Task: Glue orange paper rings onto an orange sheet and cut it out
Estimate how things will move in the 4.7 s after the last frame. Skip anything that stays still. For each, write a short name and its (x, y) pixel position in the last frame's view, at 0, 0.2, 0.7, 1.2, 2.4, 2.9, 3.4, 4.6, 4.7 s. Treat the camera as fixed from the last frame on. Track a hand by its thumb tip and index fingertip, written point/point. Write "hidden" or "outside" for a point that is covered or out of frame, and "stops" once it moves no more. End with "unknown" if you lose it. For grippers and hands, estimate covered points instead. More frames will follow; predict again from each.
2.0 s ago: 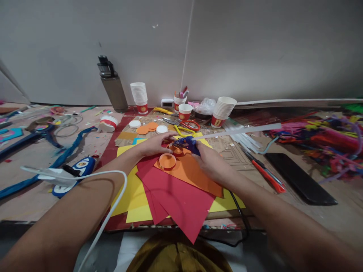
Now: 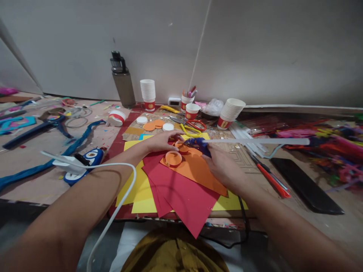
left hand: (178, 151)/(187, 134) (178, 151)/(187, 134) (178, 151)/(187, 134) (179, 151)/(187, 134) (178, 150)/(185, 135) (178, 150)/(185, 135) (178, 150)/(185, 135) (184, 152)/(184, 135) (187, 160)/(185, 137)

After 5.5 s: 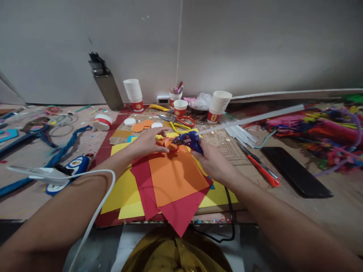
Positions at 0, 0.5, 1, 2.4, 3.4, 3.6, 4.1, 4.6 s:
left hand: (168, 151)/(171, 130) (171, 148)/(173, 132) (171, 147)/(173, 131) (171, 148)/(173, 131) (172, 148)/(173, 131) (170, 140)/(170, 133) (163, 137)/(163, 139) (164, 143)/(165, 140)
right hand: (191, 150)/(192, 149) (191, 151)/(188, 146) (190, 150)/(188, 145) (187, 150)/(185, 143) (192, 150)/(192, 148) (192, 149)/(192, 147) (192, 149)/(190, 142) (196, 151)/(193, 144)

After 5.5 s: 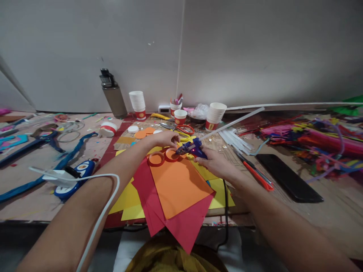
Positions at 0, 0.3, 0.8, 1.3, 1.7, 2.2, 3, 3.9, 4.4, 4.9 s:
blue hot glue gun: (193, 147) (194, 147) (194, 147) (196, 143) (195, 143) (193, 147) (190, 150) (186, 153) stops
orange sheet with paper rings: (178, 183) (178, 182) (177, 182) (181, 172) (183, 148) (185, 154) stops
left hand: (174, 147)/(177, 144) (175, 147)/(177, 147) (177, 146)/(177, 148) (174, 137)/(173, 137) (162, 143)/(163, 140) (164, 147)/(161, 152) (169, 159)/(166, 157) (170, 163)/(168, 158) stops
right hand: (195, 158)/(191, 152) (195, 158)/(191, 151) (196, 158)/(191, 151) (196, 154)/(194, 146) (194, 153)/(191, 145) (193, 157)/(190, 150) (191, 159)/(189, 153) (188, 161)/(187, 155) stops

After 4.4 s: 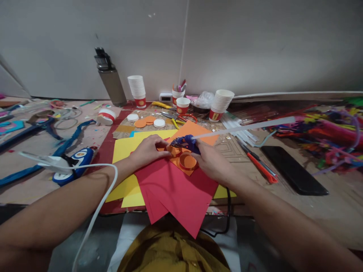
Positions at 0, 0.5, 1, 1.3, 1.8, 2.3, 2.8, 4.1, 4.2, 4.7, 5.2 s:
blue hot glue gun: (188, 143) (187, 144) (189, 144) (187, 144) (189, 142) (188, 143) (188, 142) (196, 140) (196, 139) (196, 138) (194, 141)
orange sheet with paper rings: (190, 144) (190, 144) (190, 144) (190, 144) (190, 144) (190, 144) (190, 144) (189, 145) (189, 145) (183, 138) (177, 144)
left hand: (171, 153)/(169, 148) (171, 153)/(169, 148) (171, 153)/(169, 148) (171, 153)/(169, 148) (172, 153)/(169, 148) (172, 153)/(169, 148) (172, 153)/(169, 147) (180, 134)/(176, 135) (180, 136)/(175, 137) (171, 136)/(163, 136) (161, 136)/(153, 139)
right hand: (189, 152)/(188, 145) (188, 152)/(186, 147) (188, 151)/(188, 145) (188, 153)/(186, 147) (188, 151)/(189, 146) (188, 151)/(189, 146) (189, 152)/(187, 143) (196, 149)/(193, 139) (196, 150)/(193, 139) (197, 150)/(194, 140) (195, 152)/(192, 143)

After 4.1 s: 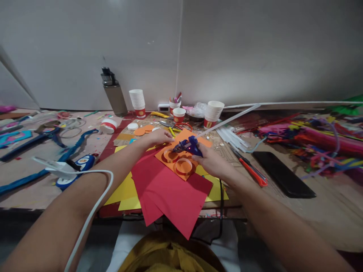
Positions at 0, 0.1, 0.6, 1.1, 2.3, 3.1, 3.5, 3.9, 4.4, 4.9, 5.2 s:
blue hot glue gun: (190, 146) (190, 145) (190, 144) (188, 147) (186, 149) (189, 148) (185, 150) (185, 151) (182, 154) stops
orange sheet with paper rings: (184, 151) (184, 151) (178, 144) (172, 151) stops
left hand: (175, 141)/(172, 142) (176, 143)/(171, 143) (167, 143)/(159, 143) (158, 143)/(151, 146) (164, 159)/(171, 143) (166, 163)/(176, 143) stops
right hand: (190, 155)/(187, 146) (190, 155)/(187, 146) (191, 155)/(188, 146) (189, 157)/(186, 149) (188, 156)/(186, 152) (191, 155)/(189, 151) (187, 158)/(186, 155) (188, 158)/(188, 156) (184, 160)/(184, 159) stops

